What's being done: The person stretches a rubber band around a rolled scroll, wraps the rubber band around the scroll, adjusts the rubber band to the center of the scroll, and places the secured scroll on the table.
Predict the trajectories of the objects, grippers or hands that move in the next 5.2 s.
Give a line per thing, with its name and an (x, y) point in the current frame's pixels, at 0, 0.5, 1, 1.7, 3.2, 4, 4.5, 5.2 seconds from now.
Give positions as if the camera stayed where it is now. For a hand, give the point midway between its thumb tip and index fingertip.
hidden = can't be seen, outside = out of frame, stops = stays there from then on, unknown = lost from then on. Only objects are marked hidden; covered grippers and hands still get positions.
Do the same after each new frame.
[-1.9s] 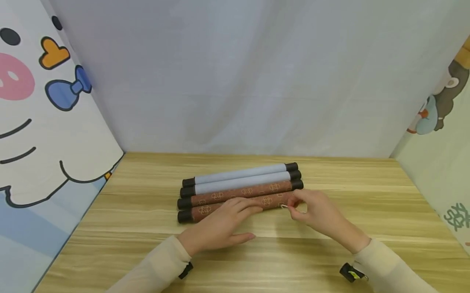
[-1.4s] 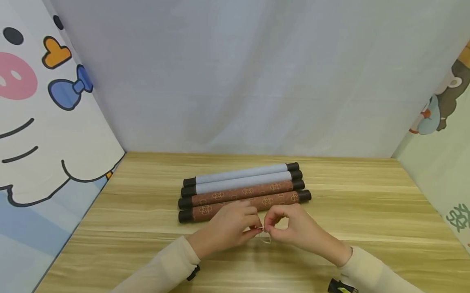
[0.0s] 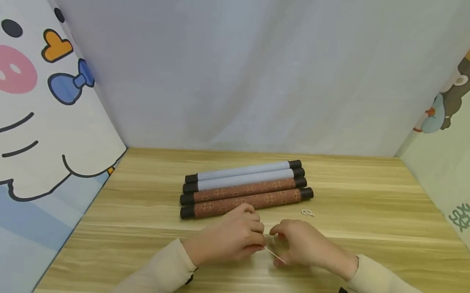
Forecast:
brown patterned scroll: (246, 196) (246, 196) (246, 196) (246, 198) (240, 204) (247, 219) (243, 224) (237, 219)
white rubber band: (274, 253) (270, 258) (277, 240) (293, 231) (304, 201) (313, 213) (310, 224) (303, 220)
left hand: (259, 243) (250, 234) (258, 235) (224, 201) (222, 206) (226, 214) (224, 216) (219, 212)
right hand: (268, 242) (261, 258) (268, 237) (282, 227) (290, 200) (296, 191) (297, 197) (289, 189)

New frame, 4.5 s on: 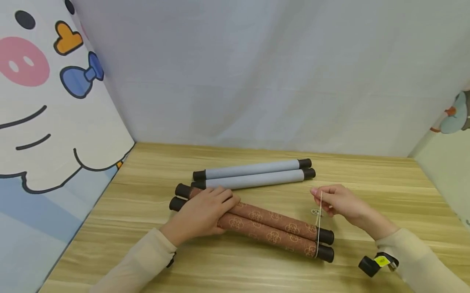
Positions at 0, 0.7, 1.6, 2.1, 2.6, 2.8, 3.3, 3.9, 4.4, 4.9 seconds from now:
brown patterned scroll: (251, 222) (245, 217) (240, 205) (238, 198) (240, 202) (243, 208) (243, 217) (241, 215) (243, 214) (246, 220)
white rubber band: (319, 225) (313, 220) (302, 202) (305, 196) (310, 198) (313, 209) (311, 230) (307, 227) (315, 219) (304, 225)
left hand: (231, 213) (226, 209) (223, 202) (221, 198) (221, 199) (223, 202) (222, 206) (220, 207) (222, 206) (224, 212)
right hand: (307, 196) (299, 188) (287, 195) (296, 187) (296, 185) (296, 188) (306, 193) (299, 222) (306, 193) (288, 204)

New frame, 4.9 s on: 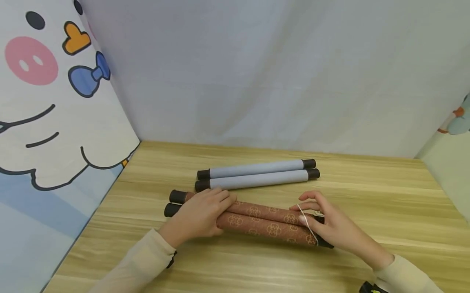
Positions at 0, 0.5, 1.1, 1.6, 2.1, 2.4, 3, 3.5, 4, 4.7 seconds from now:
brown patterned scroll: (250, 219) (242, 210) (240, 210) (243, 209) (247, 208) (246, 208) (250, 210) (251, 209) (257, 211) (261, 212)
white rubber band: (308, 225) (303, 229) (296, 220) (299, 216) (296, 217) (295, 212) (292, 222) (293, 218) (287, 219) (285, 221)
left hand: (228, 211) (222, 204) (222, 204) (222, 203) (226, 205) (226, 204) (229, 206) (229, 205) (233, 205) (237, 205)
right hand: (292, 204) (286, 216) (294, 211) (289, 218) (285, 215) (289, 212) (275, 215) (284, 211) (272, 211) (270, 213)

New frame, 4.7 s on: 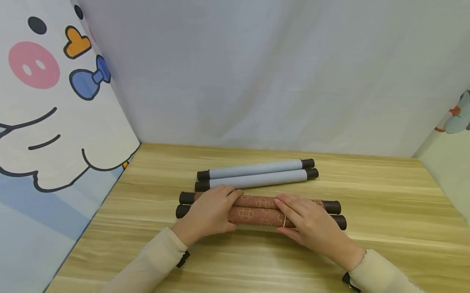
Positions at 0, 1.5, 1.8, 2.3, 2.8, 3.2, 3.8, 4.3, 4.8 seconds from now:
brown patterned scroll: (261, 210) (267, 210) (264, 207) (265, 206) (255, 197) stops
white rubber band: (284, 219) (279, 219) (277, 208) (271, 206) (259, 197) stops
left hand: (237, 204) (242, 204) (240, 202) (241, 202) (235, 198) (235, 200) (234, 198) (232, 198) (229, 197)
right hand: (270, 211) (267, 210) (272, 207) (270, 206) (300, 193) (297, 195) (292, 191) stops

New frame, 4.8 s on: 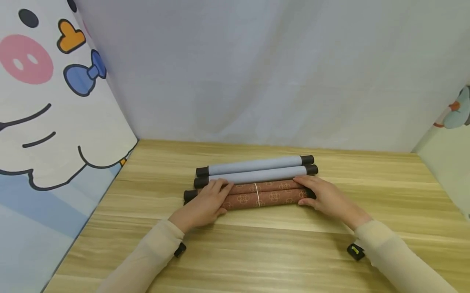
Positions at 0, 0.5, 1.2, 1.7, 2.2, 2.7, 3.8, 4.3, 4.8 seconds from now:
white rubber band: hidden (320, 207) (318, 207) (300, 201) (265, 208) (274, 201) (269, 194) (266, 192) (272, 202)
left hand: (228, 194) (239, 198) (246, 219) (255, 210) (258, 204) (257, 217) (263, 215) (261, 201) (268, 224)
right hand: (290, 187) (300, 181) (312, 203) (295, 197) (263, 204) unknown

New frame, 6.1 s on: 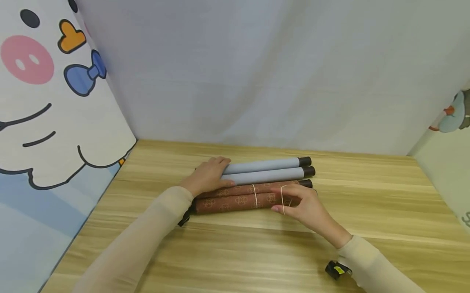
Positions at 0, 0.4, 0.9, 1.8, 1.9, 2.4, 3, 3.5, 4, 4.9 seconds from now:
light blue scroll: (253, 172) (253, 172) (253, 171) (248, 165) (245, 161) (244, 173) (252, 187) (249, 198) (248, 203) (247, 203)
white rubber band: (283, 200) (285, 198) (286, 196) (287, 193) (288, 192) (308, 181) (314, 184) (311, 201) (308, 206) (306, 202)
left hand: (230, 169) (232, 170) (231, 171) (228, 167) (226, 164) (220, 173) (224, 184) (222, 191) (220, 192) (219, 193)
right hand: (267, 196) (270, 195) (272, 193) (272, 192) (273, 191) (291, 176) (296, 170) (296, 181) (295, 184) (299, 177)

